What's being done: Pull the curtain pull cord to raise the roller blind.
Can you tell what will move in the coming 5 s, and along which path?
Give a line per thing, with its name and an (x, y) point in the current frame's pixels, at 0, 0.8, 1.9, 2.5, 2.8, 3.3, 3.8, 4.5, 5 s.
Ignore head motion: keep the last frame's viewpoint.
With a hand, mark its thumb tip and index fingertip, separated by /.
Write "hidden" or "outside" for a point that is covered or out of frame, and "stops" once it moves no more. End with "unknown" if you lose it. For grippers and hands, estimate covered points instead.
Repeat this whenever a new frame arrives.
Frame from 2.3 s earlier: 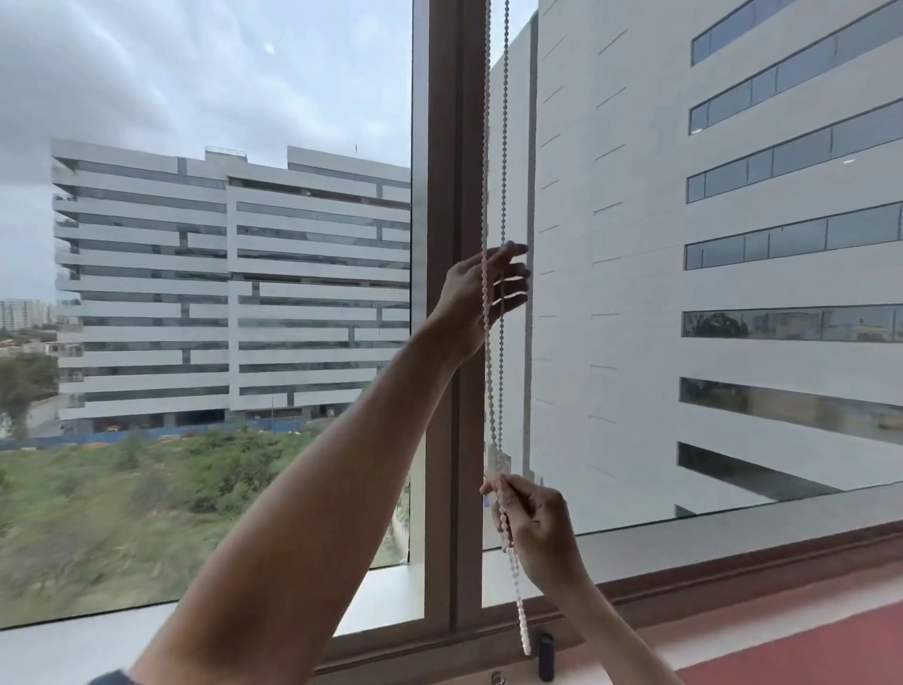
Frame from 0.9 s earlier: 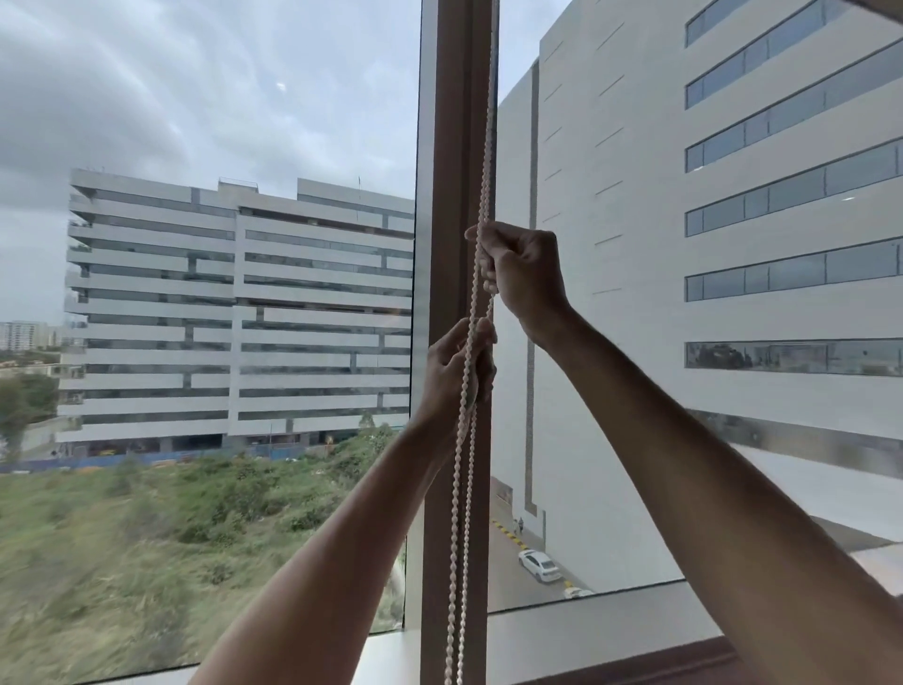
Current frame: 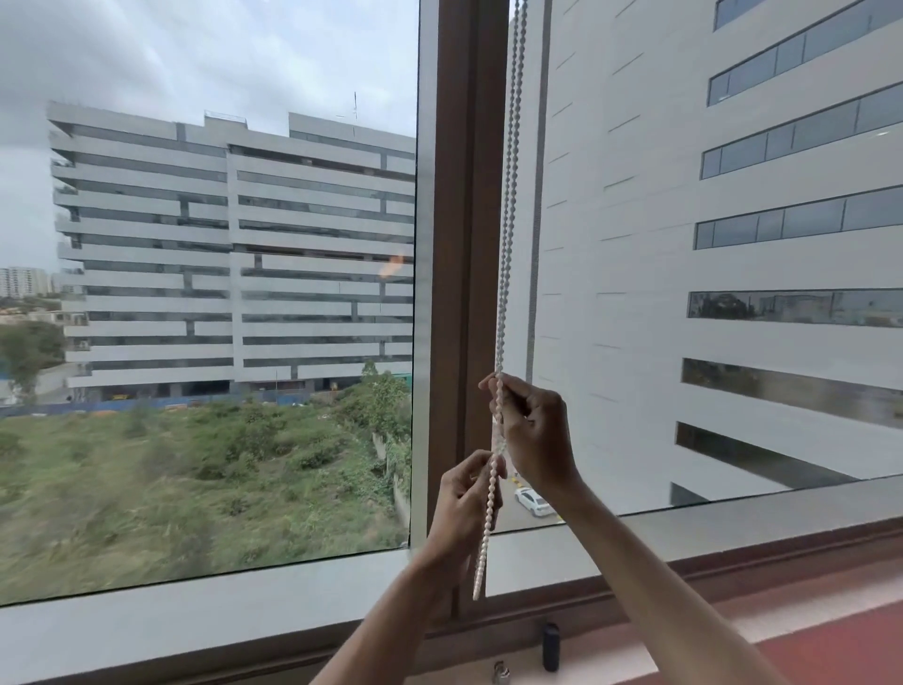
white beaded pull cord: (501, 332) (524, 294) (484, 251) (468, 274) (493, 275) (496, 295) (491, 291) (501, 150) outside
left hand: (502, 462)/(506, 485) (510, 278)/(526, 290) (503, 168)/(510, 195) (510, 191)/(514, 213) (511, 215)/(513, 234) (499, 280)/(504, 302) (494, 299)/(501, 324) (464, 182)/(496, 195) (504, 5)/(515, 11)
right hand: (495, 384)/(479, 395) (493, 417)/(482, 444) (494, 104)/(472, 104) (502, 117)/(482, 123) (507, 133)/(483, 145) (494, 201)/(469, 209) (498, 221)/(474, 230) (516, 59)/(521, 69) (509, 45)/(481, 78)

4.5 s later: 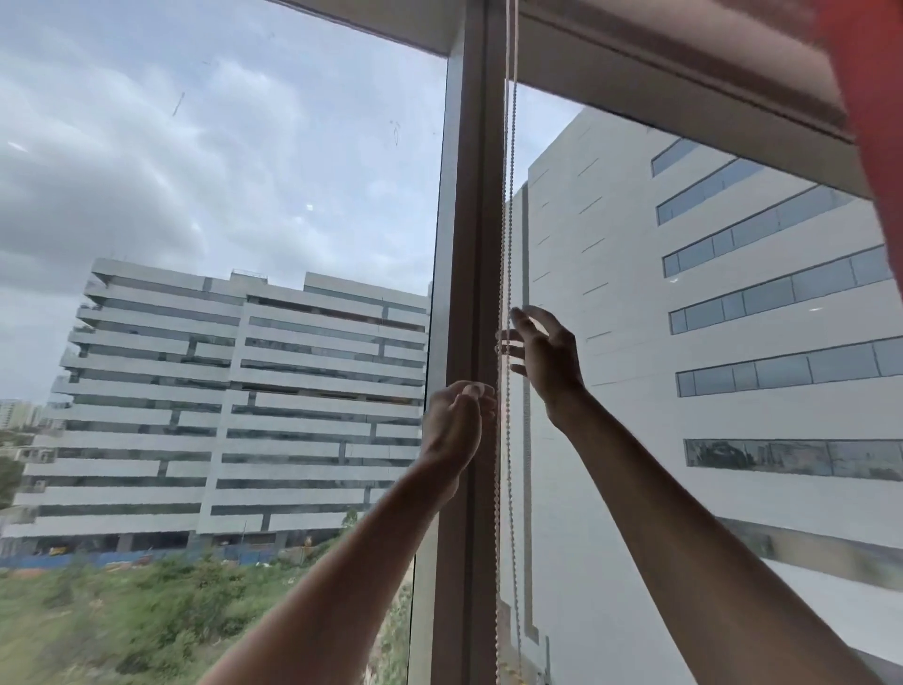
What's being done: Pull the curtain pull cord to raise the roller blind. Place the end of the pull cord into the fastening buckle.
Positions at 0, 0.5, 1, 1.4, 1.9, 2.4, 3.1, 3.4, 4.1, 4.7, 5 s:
white beaded pull cord: (504, 367) (505, 249) (503, 192) (506, 213) (514, 372) (547, 488) (542, 572) (521, 613) (491, 637) (529, 607) (562, 656)
left hand: (474, 389)/(500, 400) (502, 275)/(510, 278) (513, 301)/(516, 288) (513, 288)/(488, 248) (499, 384)/(500, 410) (543, 507)/(538, 490) (525, 558)/(538, 565) (526, 650)/(534, 648) outside outside outside
right hand: (512, 308)/(515, 308) (507, 301)/(488, 321) (498, 313)/(490, 310) (500, 312)/(510, 289) (519, 425)/(497, 434) (551, 574)/(530, 577) (563, 639)/(537, 638) outside outside outside outside

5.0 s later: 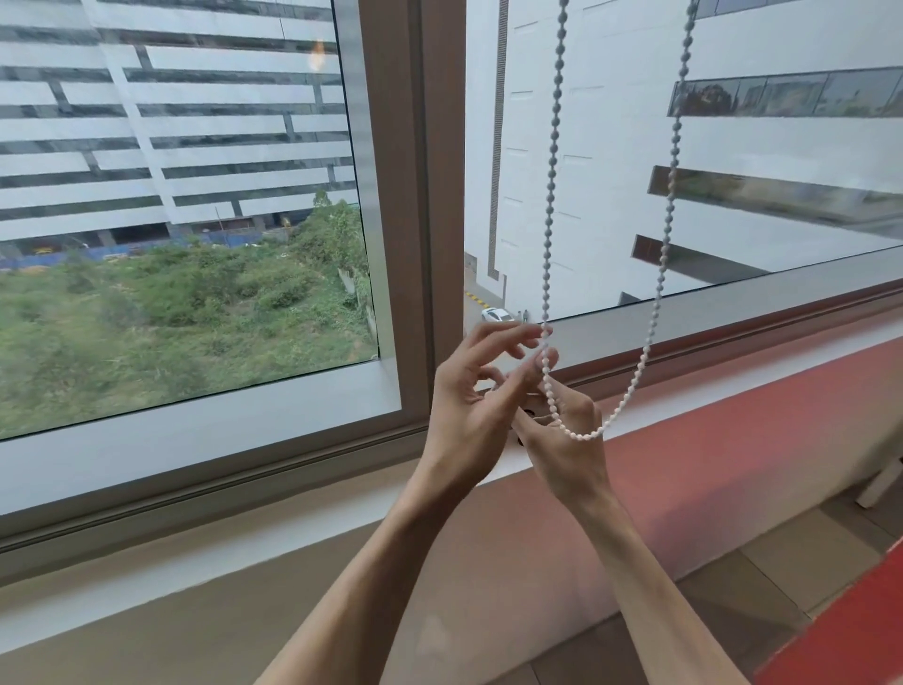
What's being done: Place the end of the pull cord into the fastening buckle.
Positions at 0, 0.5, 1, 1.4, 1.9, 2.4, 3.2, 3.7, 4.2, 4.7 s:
white beaded pull cord: (549, 226) (494, 223) (477, 222) (466, 212) (456, 199) (441, 201) (413, 198) (409, 198) (400, 192) (409, 191)
small grey fastening buckle: (494, 389) (515, 392) (497, 395) (495, 384) (491, 376) (487, 373) (497, 360) (506, 354) (508, 341) (513, 345)
left hand: (538, 345)/(549, 333) (509, 364)/(521, 357) (483, 388)/(488, 384) (489, 385)/(486, 388) (486, 378)/(484, 377) (483, 373)/(495, 373) (493, 367)/(488, 366) (505, 365)/(518, 329) (505, 347)/(503, 339) (505, 355)/(506, 341)
right hand: (493, 392)/(496, 370) (498, 398)/(507, 384) (485, 417)/(499, 391) (477, 403)/(509, 357) (476, 395)/(534, 342) (504, 374)/(517, 343) (483, 383)/(489, 345) (497, 370)/(493, 340) (504, 358)/(509, 337) (528, 335)/(508, 340)

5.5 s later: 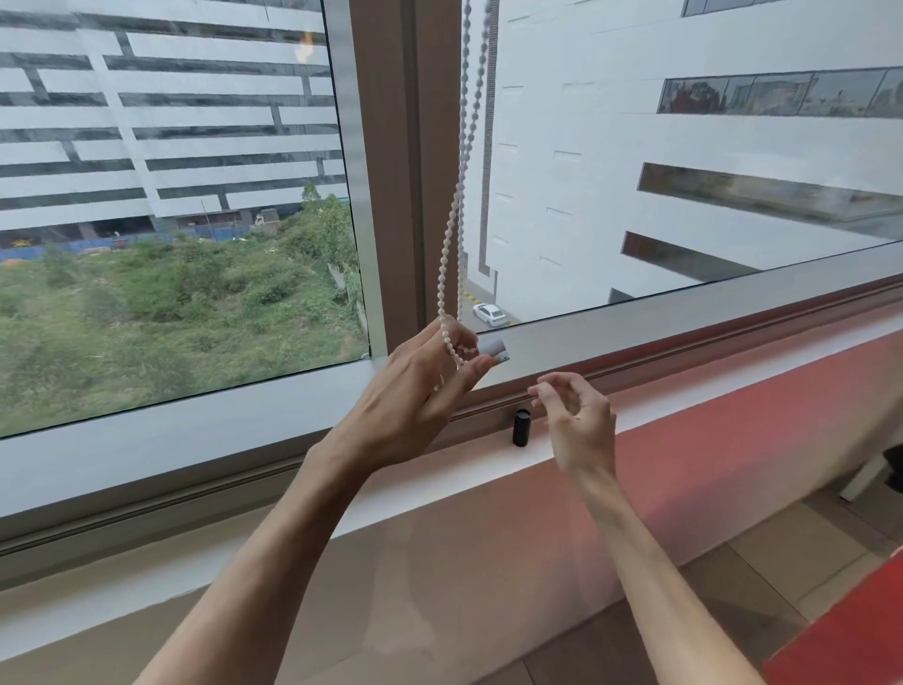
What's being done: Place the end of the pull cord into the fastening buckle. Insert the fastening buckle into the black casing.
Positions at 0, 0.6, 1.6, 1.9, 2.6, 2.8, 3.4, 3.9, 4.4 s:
white beaded pull cord: (456, 205) (466, 213) (409, 232) (405, 235) (396, 225) (392, 222) (385, 214) (374, 214) (372, 211)
small grey fastening buckle: (491, 349) (489, 350) (495, 364) (498, 367) (506, 363) (505, 363) (506, 356) (506, 343) (508, 339)
left hand: (489, 353)/(474, 364) (481, 343)/(472, 370) (477, 369)/(488, 352) (477, 389)/(488, 355) (491, 378)/(502, 339) (489, 376)/(505, 344) (494, 367)/(511, 340) (497, 349)/(514, 332) (495, 333)/(515, 300)
right hand: (543, 388)/(537, 389) (516, 427)/(520, 425) (543, 386)/(537, 356) (546, 392)/(545, 361) (550, 400)/(561, 360) (553, 398)/(563, 359) (553, 390)/(565, 351) (559, 377)/(566, 343) (557, 378)/(562, 336)

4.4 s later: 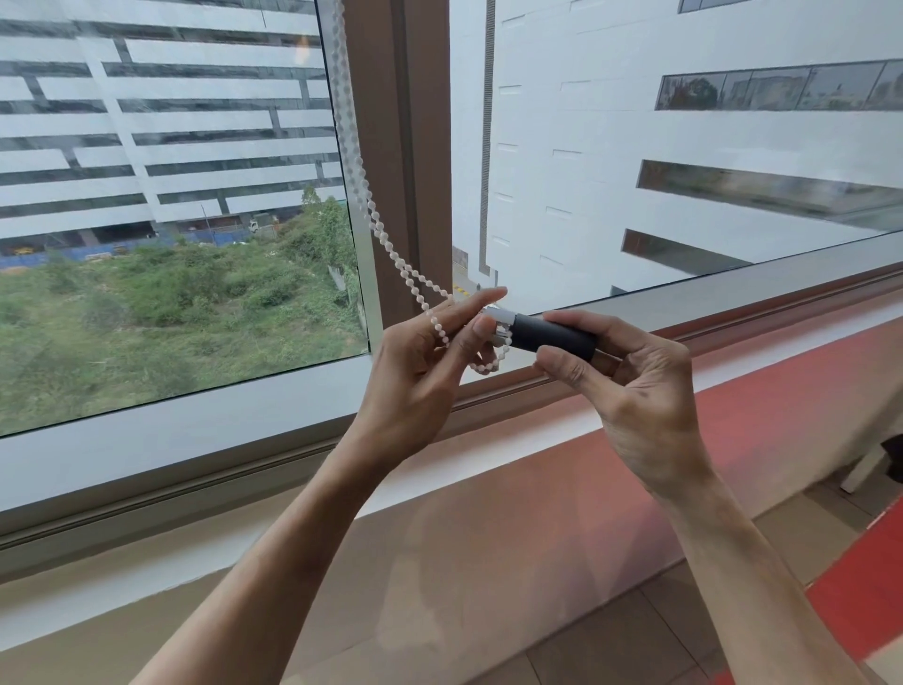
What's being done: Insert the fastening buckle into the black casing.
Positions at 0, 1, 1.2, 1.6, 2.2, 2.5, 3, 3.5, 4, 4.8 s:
white beaded pull cord: (367, 205) (404, 204) (409, 204) (415, 204) (365, 199) (381, 198) (399, 199) (371, 195) (404, 180) (412, 189)
small grey fastening buckle: (498, 325) (503, 322) (504, 329) (506, 332) (506, 329) (499, 327) (506, 337) (510, 343) (457, 296) (487, 318)
left hand: (485, 318)/(504, 288) (492, 324)/(515, 294) (493, 326)/(517, 302) (490, 327)/(518, 312) (494, 314)/(514, 311) (518, 346)/(520, 319) (527, 366)/(522, 331) (510, 302)/(525, 347) (447, 258)/(451, 332) (472, 273)/(501, 312)
right hand: (544, 360)/(548, 320) (557, 350)/(550, 319) (555, 349)/(548, 322) (545, 354)/(544, 327) (548, 341)/(530, 338) (549, 345)/(531, 337) (554, 352)/(539, 341) (551, 361)/(542, 343) (562, 351)/(547, 345) (535, 335)/(526, 319)

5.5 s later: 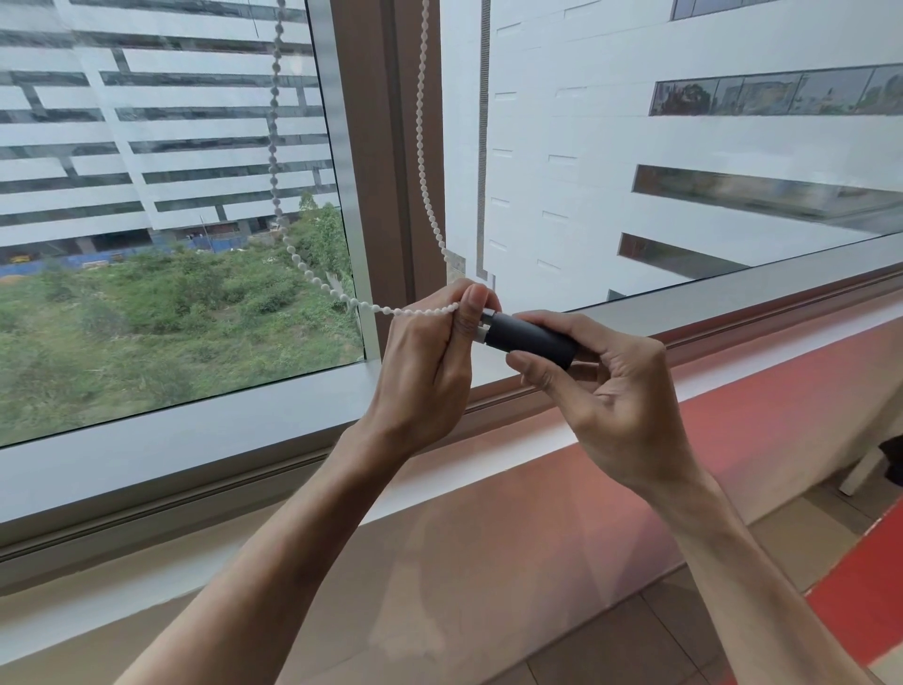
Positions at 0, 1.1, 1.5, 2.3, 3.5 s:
white beaded pull cord: (426, 198) (418, 203) (373, 205) (501, 210) (449, 222)
small grey fastening buckle: (484, 326) (487, 320) (495, 316) (489, 379) (441, 389)
black cylindrical casing: (531, 340) (531, 354) (522, 367) (500, 423) (439, 414)
left hand: (466, 285)/(486, 328) (509, 319)/(488, 263) (511, 332)/(511, 314) (499, 392)/(514, 387) (458, 417)/(465, 417)
right hand: (513, 354)/(513, 318) (507, 359)/(496, 351) (516, 356)/(489, 358) (490, 413)/(470, 391) (442, 423)/(430, 416)

